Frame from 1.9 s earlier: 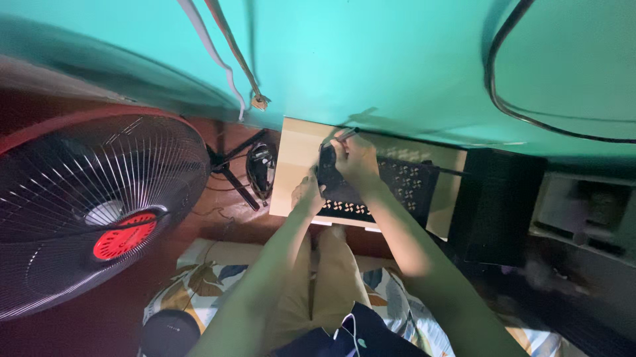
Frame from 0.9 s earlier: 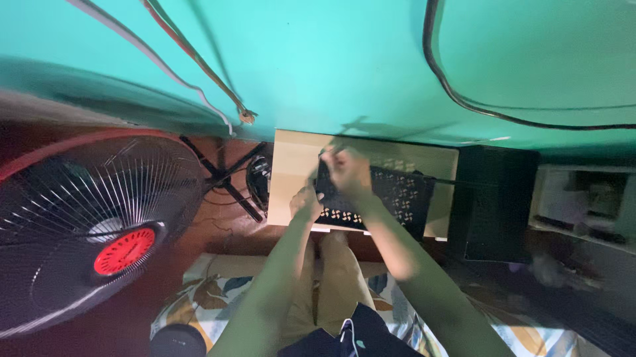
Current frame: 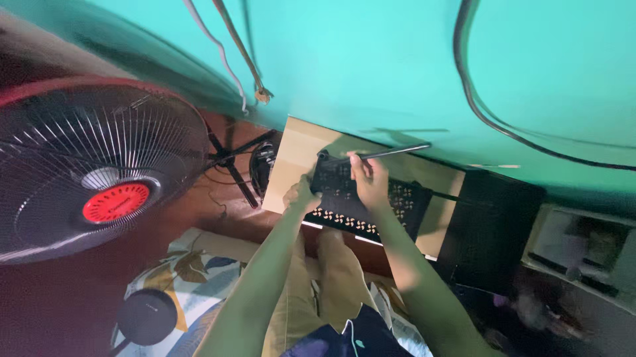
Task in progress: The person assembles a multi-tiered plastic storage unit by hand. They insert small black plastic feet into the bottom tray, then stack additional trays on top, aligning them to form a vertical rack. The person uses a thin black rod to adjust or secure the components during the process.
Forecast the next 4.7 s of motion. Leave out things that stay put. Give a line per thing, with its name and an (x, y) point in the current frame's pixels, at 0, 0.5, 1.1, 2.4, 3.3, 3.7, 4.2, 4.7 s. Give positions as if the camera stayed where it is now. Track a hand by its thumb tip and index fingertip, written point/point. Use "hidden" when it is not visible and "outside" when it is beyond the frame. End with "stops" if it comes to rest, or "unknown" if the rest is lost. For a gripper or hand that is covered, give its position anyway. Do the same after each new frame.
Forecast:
thin black rod: (388, 152) (371, 155) (329, 151) stops
right hand: (352, 157)/(348, 153) (346, 156)/(345, 151) (323, 155)/(322, 151) (323, 149)/(334, 164) (336, 154)/(331, 165) (332, 150)/(330, 162) (329, 152)/(336, 161) (329, 149)/(338, 163)

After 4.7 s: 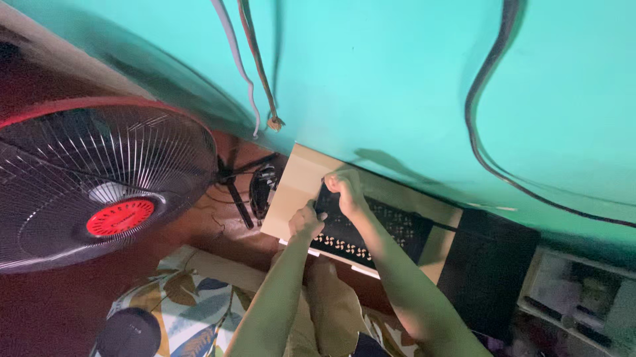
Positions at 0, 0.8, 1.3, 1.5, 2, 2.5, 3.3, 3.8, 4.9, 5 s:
thin black rod: hidden hidden hidden hidden hidden hidden hidden hidden (514, 286) (515, 311)
left hand: (324, 214)/(312, 200) (324, 218)/(315, 206) (323, 213)/(313, 205) (324, 211)/(312, 200) (313, 212)/(302, 199) (342, 216)/(334, 236) outside (476, 340)/(467, 337) (500, 340)/(491, 314) (553, 356)/(540, 317)
right hand: (334, 177)/(342, 191) (341, 179)/(338, 190) (339, 177)/(336, 187) (331, 174)/(337, 184) (381, 210)/(379, 197) (424, 270)/(418, 266) outside (495, 326)/(488, 318) (501, 331)/(498, 325) (520, 348)/(520, 338)

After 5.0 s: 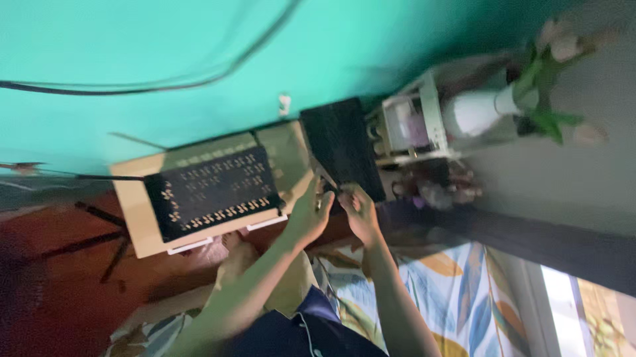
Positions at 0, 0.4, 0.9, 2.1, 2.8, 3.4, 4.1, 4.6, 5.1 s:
black perforated tray with feet: (212, 193) (212, 193) (212, 193) (212, 193) (215, 206) (228, 202) (220, 202) (221, 202) (225, 201)
thin black rod: (324, 175) (268, 175) (147, 179) (217, 225) (194, 240) (165, 253) (158, 251) (156, 251) (167, 247)
left hand: (332, 193)/(317, 170) (232, 170)/(231, 166) (37, 196)/(75, 181) (185, 251)/(189, 243) (200, 247)/(175, 232) (197, 243)/(182, 229) (193, 244)/(170, 222) stops
right hand: (341, 199)/(340, 192) (323, 192)/(318, 185) (216, 179)/(214, 167) (197, 233)/(201, 229) (183, 248)/(185, 242) (158, 261)/(160, 253) (156, 250)/(161, 253) (149, 250)/(159, 250) (156, 247)/(168, 248)

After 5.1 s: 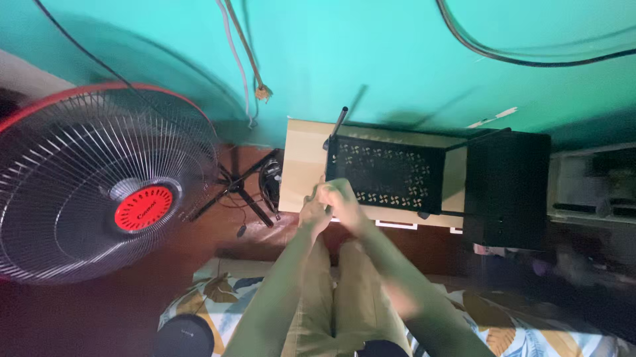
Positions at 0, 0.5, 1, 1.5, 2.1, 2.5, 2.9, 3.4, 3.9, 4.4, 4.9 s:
black perforated tray with feet: (386, 175) (387, 174) (390, 171) (393, 173) (395, 186) stops
black perforated tray: (507, 188) (507, 188) (507, 188) (507, 188) (507, 188) (507, 188) (507, 188) (507, 188) (514, 192) (538, 198) (561, 218)
left hand: (332, 207)/(323, 174) (331, 205)/(323, 174) (333, 202)/(324, 183) (336, 199)/(329, 177) (338, 205)/(328, 201) (399, 207)/(396, 209) (511, 238)/(496, 239) (516, 253)/(507, 257) (504, 243)/(478, 245) (519, 248)/(504, 252) (566, 271)/(544, 260)
right hand: (323, 189)/(329, 196) (331, 186)/(332, 201) (333, 186)/(329, 194) (337, 190)/(336, 198) (416, 203)/(408, 201) (480, 225)/(469, 225) (534, 265)/(520, 262) (542, 279)/(532, 275) (535, 274)/(526, 269) (562, 268)/(544, 284) (566, 289)/(553, 287)

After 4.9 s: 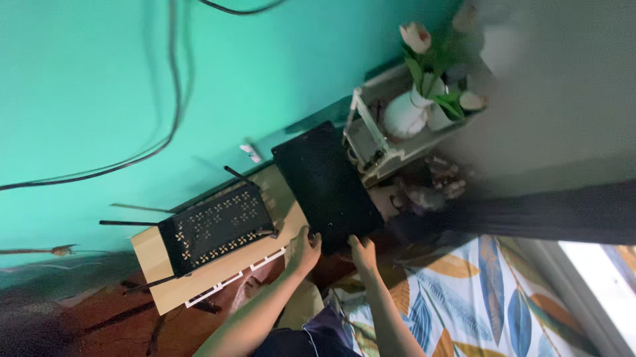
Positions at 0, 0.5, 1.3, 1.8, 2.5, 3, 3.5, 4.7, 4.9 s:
thin black rod: (150, 285) (150, 285) hidden hidden hidden hidden hidden (145, 302) (145, 304)
black perforated tray: (326, 188) (320, 188) (150, 240) (142, 241) (164, 230) (164, 232) (163, 231) (197, 220) (199, 220)
left hand: (318, 234)/(310, 234) (251, 193)/(229, 177) (13, 300)/(57, 293) (1, 315)/(30, 298) (23, 300)/(59, 290) (30, 297)/(67, 289) (42, 293)/(61, 274) (141, 301)/(141, 293) (140, 303)/(140, 296)
right hand: (351, 235)/(350, 237) (371, 231)/(369, 231) (188, 235)/(197, 214) (191, 218)/(195, 211) (223, 197)/(233, 210) (226, 200)/(231, 208) (211, 214)/(218, 197) (220, 217)/(228, 201) (222, 216)/(227, 202)

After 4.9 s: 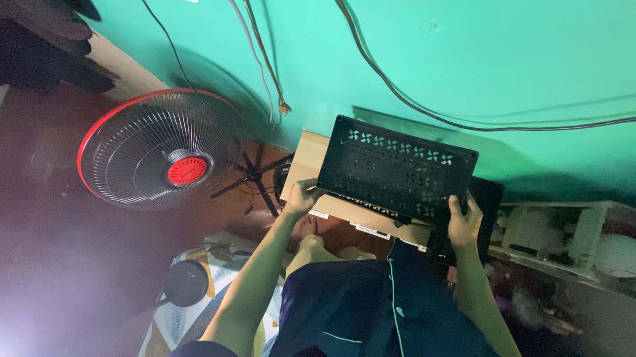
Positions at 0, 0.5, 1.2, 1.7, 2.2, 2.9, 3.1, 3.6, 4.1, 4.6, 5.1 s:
black perforated tray: (396, 171) (396, 171) (391, 170) (392, 169) (390, 171) (387, 168) (392, 173) (382, 176) (374, 180) stops
left hand: (326, 190)/(327, 184) (313, 193)/(320, 182) (437, 224)/(444, 213) (434, 226)/(436, 225) (433, 226)/(432, 226) (400, 164)/(401, 159) (342, 149)/(333, 127) (324, 161)/(321, 151) (316, 146)/(321, 134) (320, 140)/(322, 130) (318, 141)/(323, 133)
right hand: (451, 195)/(454, 186) (449, 193)/(455, 183) (455, 217)/(449, 209) (433, 226)/(440, 228) (433, 227)/(444, 235) (440, 212)/(444, 207) (444, 201)/(446, 197) (443, 202)/(445, 197) (408, 155)/(409, 142) (327, 130)/(327, 116) (328, 131)/(329, 130)

